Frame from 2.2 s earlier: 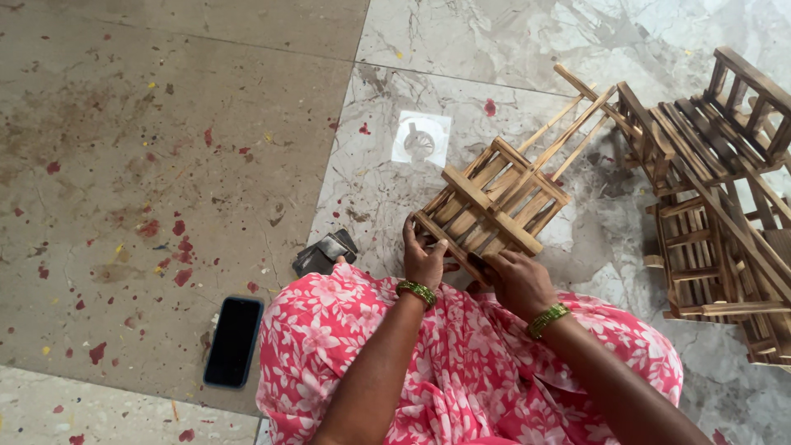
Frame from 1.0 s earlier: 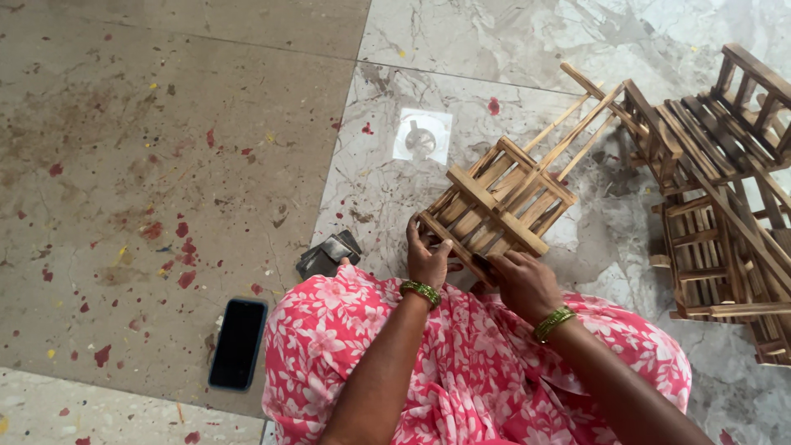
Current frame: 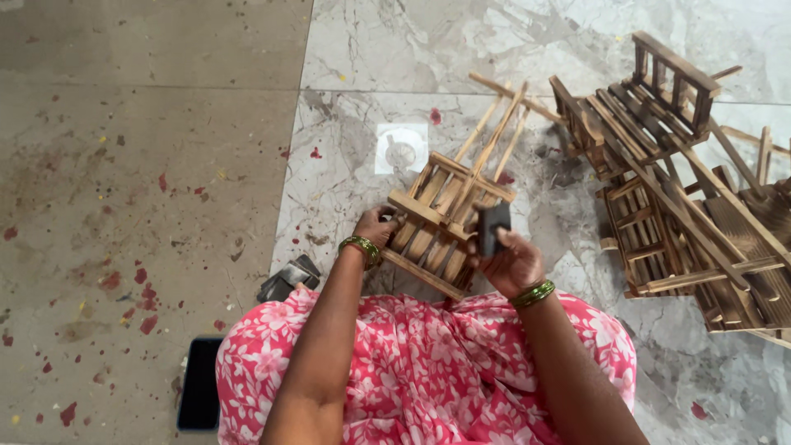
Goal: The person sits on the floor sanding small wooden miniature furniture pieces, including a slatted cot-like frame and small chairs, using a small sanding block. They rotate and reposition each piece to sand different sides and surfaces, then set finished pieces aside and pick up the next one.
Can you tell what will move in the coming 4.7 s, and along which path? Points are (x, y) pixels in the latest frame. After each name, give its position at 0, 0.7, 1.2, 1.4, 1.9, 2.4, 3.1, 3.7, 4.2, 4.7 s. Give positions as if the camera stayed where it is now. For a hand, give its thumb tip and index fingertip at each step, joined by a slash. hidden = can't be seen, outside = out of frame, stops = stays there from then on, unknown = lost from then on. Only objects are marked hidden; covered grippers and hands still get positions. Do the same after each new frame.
light wooden miniature slatted cart: (447, 220) (403, 198) (412, 196) stops
dark folded sandpaper block: (493, 230) (509, 211) (443, 217) (462, 194) (461, 204) (465, 228) (459, 171) (465, 166) (462, 219) (468, 243)
left hand: (409, 216)/(404, 208) (419, 231)/(398, 234) (451, 222)/(434, 213) (445, 204)/(448, 191) (469, 218)/(464, 222) (454, 238)/(468, 230) (468, 179)/(464, 174) (471, 171)/(462, 164) (469, 220)/(459, 213) (471, 249)/(464, 238)
right hand: (501, 232)/(477, 206) (517, 217)/(514, 207) (475, 215)/(472, 203) (478, 198)/(474, 182) (482, 210)/(480, 191) stops

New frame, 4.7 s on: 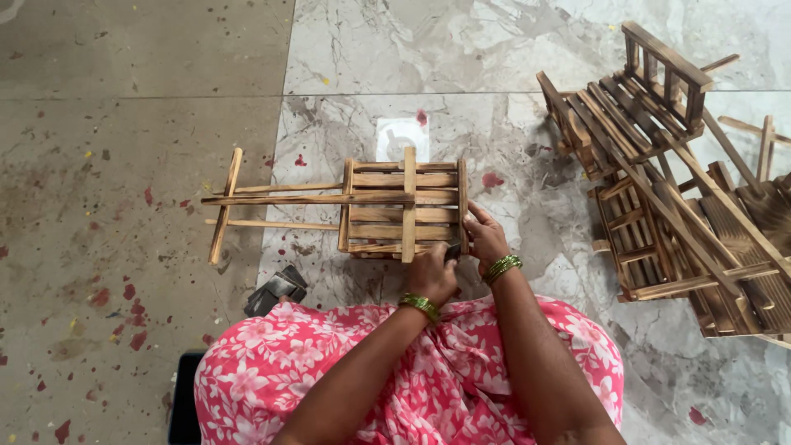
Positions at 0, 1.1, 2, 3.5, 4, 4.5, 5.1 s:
dark folded sandpaper block: (451, 252) (454, 197) (452, 246) (439, 207) (451, 281) (451, 222) (441, 207)
left hand: (453, 258)/(447, 247) (455, 202)/(452, 191) (452, 251)/(449, 244) (444, 214)/(439, 206) (446, 283)/(447, 272) (450, 238)/(452, 236) (451, 219)/(450, 221)

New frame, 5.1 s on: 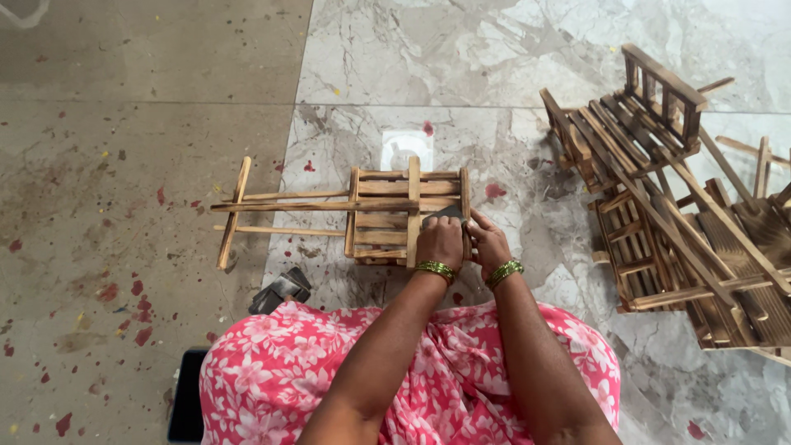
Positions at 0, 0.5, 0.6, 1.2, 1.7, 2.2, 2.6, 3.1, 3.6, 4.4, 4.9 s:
dark folded sandpaper block: (446, 215) (449, 210) (452, 207) (454, 209) (442, 235) (459, 252) (409, 274) (408, 224) (410, 222) (424, 253) (414, 255)
left hand: (456, 227)/(454, 229) (444, 226)/(451, 207) (460, 225)/(458, 216) (454, 217)/(450, 206) (443, 242)/(438, 238) (457, 259)/(455, 252) (407, 284)/(402, 276) (359, 251)/(348, 224) (365, 256)/(353, 225) (390, 273)/(385, 239) (392, 272)/(385, 236)
right hand: (467, 221)/(465, 203) (468, 223)/(465, 204) (468, 222)/(464, 204) (467, 222)/(463, 204) (467, 223)/(465, 204) (469, 222)/(465, 206) (422, 273)/(420, 243) (408, 235)/(411, 228) (421, 237)/(408, 226) (430, 280)/(417, 263) (422, 268)/(414, 253)

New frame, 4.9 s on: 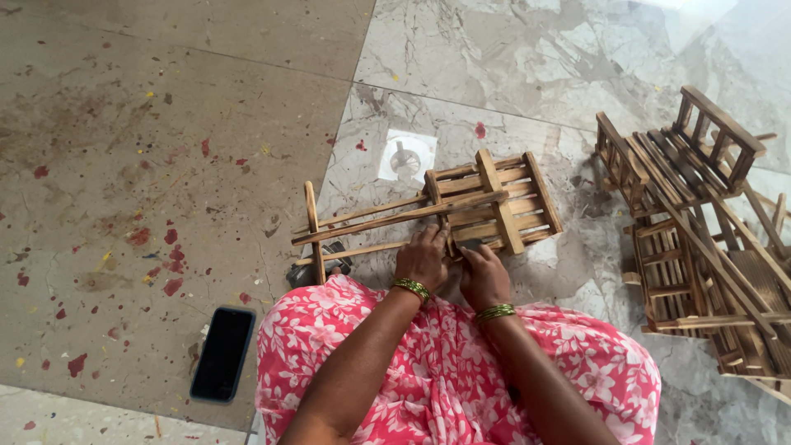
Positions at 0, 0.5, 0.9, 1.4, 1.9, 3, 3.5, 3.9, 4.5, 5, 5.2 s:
light wooden miniature slatted cart: (482, 206) (483, 206) (483, 205) (484, 205) (489, 199) (475, 244) (486, 237) (481, 245) (480, 234) stops
dark folded sandpaper block: (470, 247) (489, 242) (480, 244) (492, 241) (597, 245) (582, 245) (598, 246) (589, 243) (446, 275) (455, 233) (452, 283)
left hand: (448, 260)/(447, 225) (448, 263)/(448, 225) (444, 264)/(448, 225) (450, 261)/(448, 224) (458, 236)/(461, 225) (427, 211)/(428, 212) (487, 267)/(493, 267) (449, 197)/(457, 196) (442, 242)/(426, 213) (448, 231)/(433, 216) (448, 230)/(436, 219)
right hand: (476, 261)/(471, 246) (481, 265)/(478, 251) (479, 261)/(474, 254) (482, 261)/(477, 249) (597, 245)/(596, 243) (582, 247)/(581, 244) (600, 247)/(600, 244) (589, 244)/(589, 242) (446, 300)/(451, 291) (446, 260)/(451, 254) (436, 307)/(445, 301)

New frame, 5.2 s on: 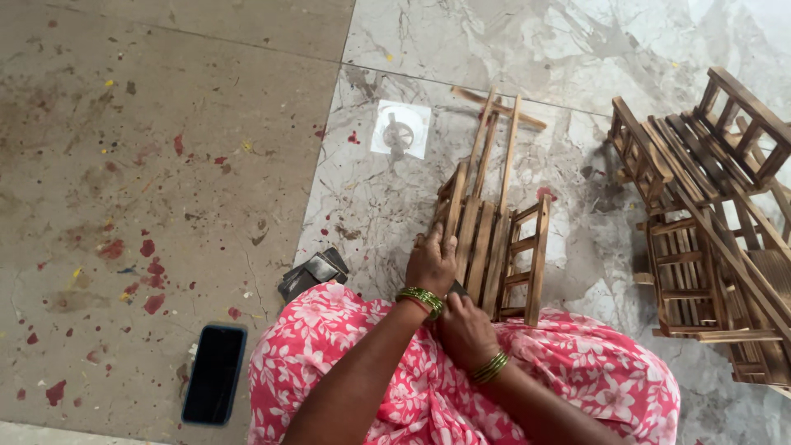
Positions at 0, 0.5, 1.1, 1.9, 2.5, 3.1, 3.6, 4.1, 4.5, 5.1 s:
dark folded sandpaper block: (456, 290) (458, 292) (461, 276) (467, 227) (467, 228) (462, 238) (467, 221) (450, 259) (480, 275) (479, 266)
left hand: (452, 237)/(438, 222) (454, 243)/(441, 229) (452, 249)/(439, 223) (451, 251)/(436, 225) (451, 253)/(435, 227) (449, 252)/(435, 227) (450, 252)/(435, 227) (440, 240)/(425, 221) (445, 254)/(429, 226) (455, 262)/(440, 232)
right hand: (439, 317)/(448, 310) (439, 320)/(449, 305) (451, 306)/(451, 290) (460, 242)/(461, 234) (465, 247)/(464, 238) (461, 253)/(462, 244) (464, 238)/(465, 233) (440, 285)/(443, 269) (476, 301)/(477, 287) (470, 289)/(474, 278)

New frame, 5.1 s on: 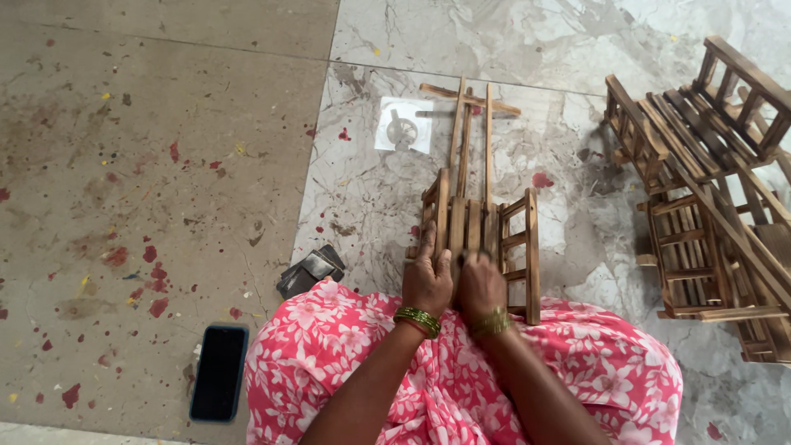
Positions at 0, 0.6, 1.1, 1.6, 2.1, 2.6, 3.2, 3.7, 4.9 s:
light wooden miniature slatted cart: (477, 231) (477, 233) (474, 233) (455, 221) (287, 173) (261, 180) (269, 175) stops
dark folded sandpaper block: (475, 255) hidden hidden (466, 233) (714, 222) (708, 259) (621, 179) (632, 149) (593, 254)
darker wooden miniature slatted cart: (696, 129) (696, 129) (696, 129) (696, 129) (696, 129) (696, 129) (696, 129) (702, 128) (641, 199)
left hand: (447, 251)/(430, 221) (448, 248)/(430, 216) (444, 248)/(426, 218) (425, 240)/(410, 230) (272, 190)/(230, 181) (241, 196)/(208, 188) (269, 183)/(186, 188) (316, 182)/(247, 160) (567, 221)/(584, 214)
right hand: (467, 278)/(470, 267) (473, 293)/(475, 285) (478, 291)/(480, 285) (467, 247)/(464, 241) (721, 236)/(736, 216) (711, 279)/(726, 255) (618, 187)/(630, 180) (639, 151)/(641, 148) (614, 262)/(607, 256)

